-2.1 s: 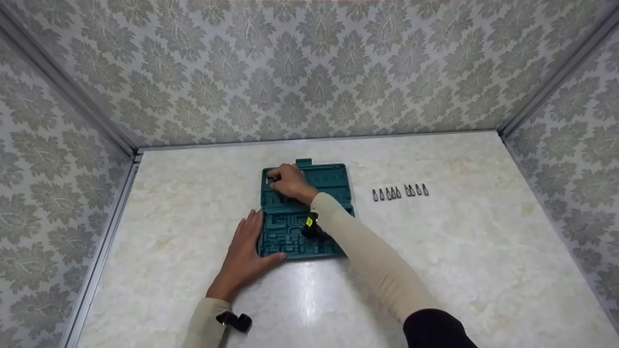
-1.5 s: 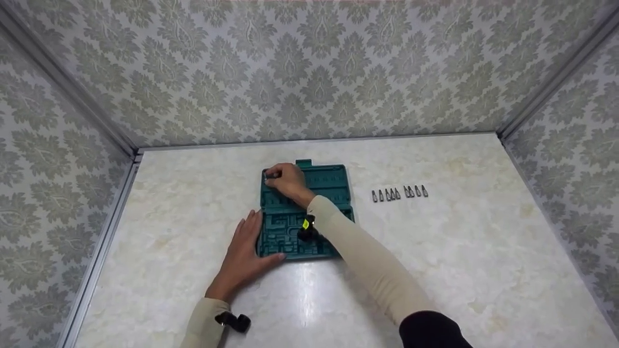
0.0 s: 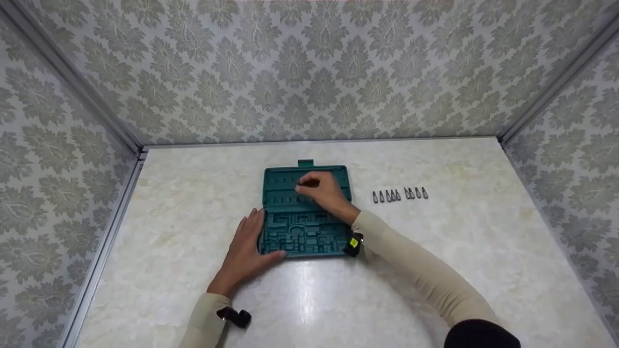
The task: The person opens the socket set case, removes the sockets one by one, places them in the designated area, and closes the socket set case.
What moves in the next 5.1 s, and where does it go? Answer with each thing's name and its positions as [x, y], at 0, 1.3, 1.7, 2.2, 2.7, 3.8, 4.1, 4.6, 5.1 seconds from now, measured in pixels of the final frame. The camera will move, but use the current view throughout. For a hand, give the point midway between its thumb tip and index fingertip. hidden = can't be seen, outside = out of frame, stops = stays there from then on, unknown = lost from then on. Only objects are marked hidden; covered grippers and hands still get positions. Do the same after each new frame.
small metal bit socket: [298, 186] [344, 198] [367, 193] [393, 190] [415, 182] [430, 192] [428, 192] hidden hidden
right hand: [292, 185] [337, 197] [358, 193] [384, 191] [407, 183] [423, 189] [422, 189] [420, 181] [391, 176]

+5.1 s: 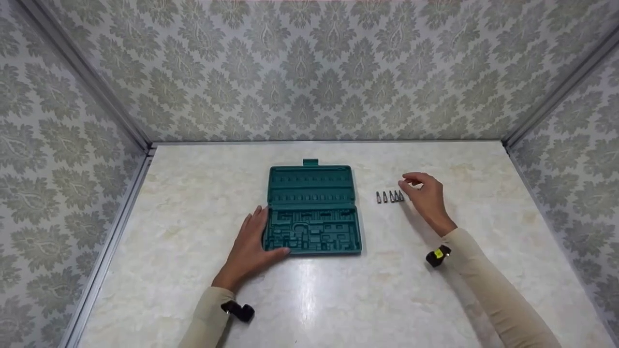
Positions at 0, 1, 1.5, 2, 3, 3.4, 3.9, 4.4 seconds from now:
right hand: [395, 177] [359, 172] [346, 170] [343, 168] [346, 157] [349, 155] [353, 160] [355, 172]

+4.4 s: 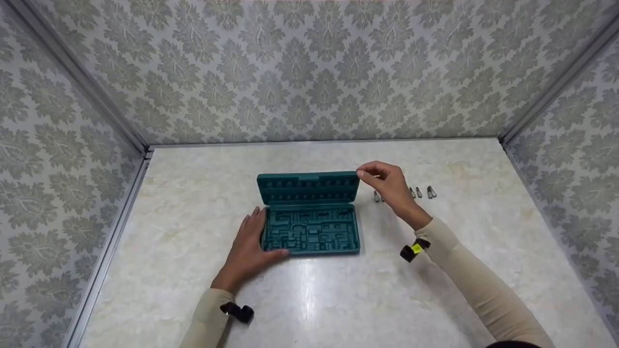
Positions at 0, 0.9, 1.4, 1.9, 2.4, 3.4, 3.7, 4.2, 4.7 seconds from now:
green plastic socket set case: [309, 213] [309, 225] [310, 227] stops
left hand: [273, 226] [272, 226] [269, 226] [261, 223] [262, 220] [266, 230] [266, 229] [272, 222] [271, 222]
right hand: [352, 171] [353, 202] [352, 216] [353, 219] [352, 221] [351, 232] [351, 234] [351, 234] [327, 238]

